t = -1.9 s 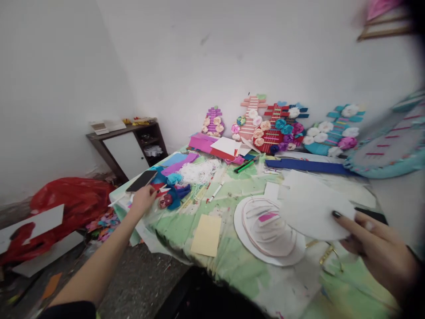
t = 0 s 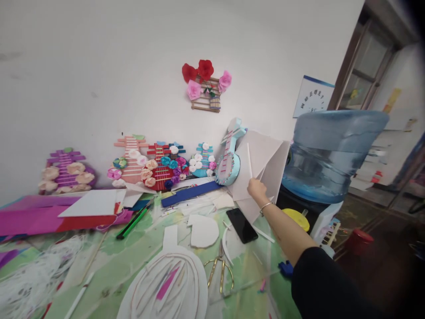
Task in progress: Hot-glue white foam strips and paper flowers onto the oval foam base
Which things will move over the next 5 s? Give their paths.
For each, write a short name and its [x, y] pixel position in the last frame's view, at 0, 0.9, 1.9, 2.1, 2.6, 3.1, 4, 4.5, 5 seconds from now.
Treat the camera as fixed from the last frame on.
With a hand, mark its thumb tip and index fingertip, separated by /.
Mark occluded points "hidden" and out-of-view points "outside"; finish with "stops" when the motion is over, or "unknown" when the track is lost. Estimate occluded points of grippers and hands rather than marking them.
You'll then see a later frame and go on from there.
white foam sheet offcut: [256, 184] [219, 217] stops
blue and purple crepe paper bunch: outside outside outside outside outside [2, 316] [23, 293] [47, 270] [85, 240]
right hand: [247, 185]/[251, 181] [231, 177]/[235, 170] [211, 259]/[206, 245] [171, 292]/[163, 286] outside outside outside outside [51, 264]/[53, 263]

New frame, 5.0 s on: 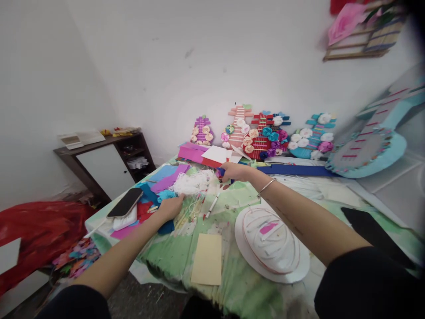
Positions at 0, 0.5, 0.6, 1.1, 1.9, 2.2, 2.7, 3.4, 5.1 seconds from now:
blue and purple crepe paper bunch: [221, 173] [235, 155] [244, 154] [289, 200] [274, 223] [267, 228] [267, 236] stops
left hand: [183, 206]/[182, 200] [180, 206]/[178, 201] [179, 206]/[176, 201] [176, 203]/[175, 200] [174, 196]/[172, 197] [204, 198]/[202, 197] [265, 213]/[267, 213] [260, 209]/[260, 214] [258, 204]/[259, 208]
right hand: [214, 178]/[214, 178] [230, 167]/[228, 161] [240, 165]/[235, 158] [290, 212]/[286, 207] [288, 230]/[274, 216] [282, 229]/[273, 228] [302, 241]/[287, 234] [344, 259]/[360, 274] unknown

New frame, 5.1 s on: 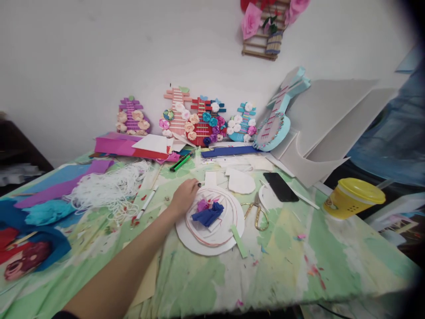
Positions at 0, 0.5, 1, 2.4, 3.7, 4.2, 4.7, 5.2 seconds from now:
blue hot glue gun: hidden hidden [346, 188] [257, 183] [252, 189] [249, 197] [248, 205] [257, 201]
small white foam strip: hidden hidden hidden hidden hidden [231, 210] [231, 210] [220, 193]
left hand: [199, 185]/[201, 188] [199, 193]/[205, 194] [202, 195]/[204, 194] [197, 185]/[196, 185] [206, 191]/[209, 180] [228, 216]/[234, 205] [231, 216]/[236, 210] [220, 196]/[220, 191]

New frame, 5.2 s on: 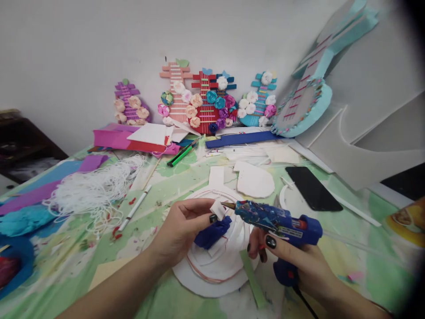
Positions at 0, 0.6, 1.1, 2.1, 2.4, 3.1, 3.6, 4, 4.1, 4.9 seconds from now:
blue and purple crepe paper bunch: [211, 233] [211, 233] [211, 233] [211, 233] [211, 233] [211, 233] [212, 225] [184, 194] [183, 194] [186, 201]
blue hot glue gun: [280, 225] [279, 225] [277, 223] [285, 219] [283, 218] [283, 205] stops
small white foam strip: [218, 209] [217, 207] [208, 196] [211, 197] [211, 198] [202, 209] stops
left hand: [219, 216]/[220, 204] [219, 215]/[222, 202] [207, 201]/[206, 191] [205, 197]/[209, 199] [204, 200]/[209, 203] [198, 194]/[205, 191] [209, 226]/[222, 222] [193, 193]/[194, 191] [193, 193]/[194, 190] [199, 195]/[189, 200]
right hand: [267, 237]/[257, 251] [263, 241]/[260, 239] [262, 232]/[260, 236] [266, 229]/[264, 237] [264, 228]/[262, 237] [266, 212]/[263, 225] [267, 214]/[265, 225] [267, 215]/[266, 227] [267, 215]/[266, 226] [266, 216]/[263, 222]

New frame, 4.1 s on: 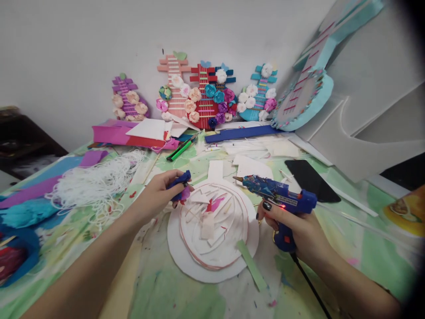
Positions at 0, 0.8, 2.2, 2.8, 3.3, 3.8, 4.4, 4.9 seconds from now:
blue and purple crepe paper bunch: [181, 185] [185, 191] [192, 183] [195, 182] [198, 183] [193, 187] stops
left hand: [191, 185]/[193, 182] [198, 186]/[187, 191] [196, 183]/[193, 186] [197, 182]/[201, 185] [201, 185]/[204, 177] [197, 183]/[200, 179] [199, 191]/[205, 183] [198, 184]/[204, 179]
right hand: [264, 205]/[263, 216] [263, 205]/[261, 212] [263, 205]/[261, 215] [264, 205]/[261, 212] [260, 212]/[258, 220] [260, 212]/[258, 220] [260, 210]/[259, 221] [261, 208]/[260, 217]

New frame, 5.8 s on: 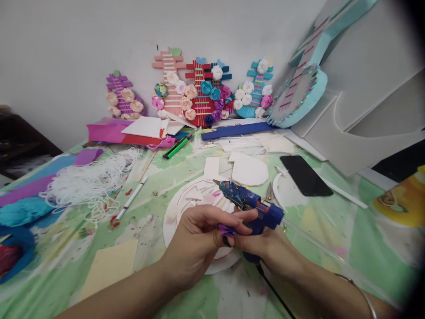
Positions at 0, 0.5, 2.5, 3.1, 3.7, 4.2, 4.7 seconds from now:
blue and purple crepe paper bunch: [226, 231] [226, 232] [210, 189] [186, 215] [188, 218] [190, 218] [190, 215]
blue hot glue gun: [252, 206] [261, 205] hidden [279, 210] [275, 214] [273, 215] [270, 216]
left hand: [242, 237]/[235, 225] [230, 226]/[239, 226] [209, 193]/[212, 193] [184, 216]/[184, 219] [184, 224]/[184, 229] [196, 239]/[191, 228] [210, 257]/[197, 221]

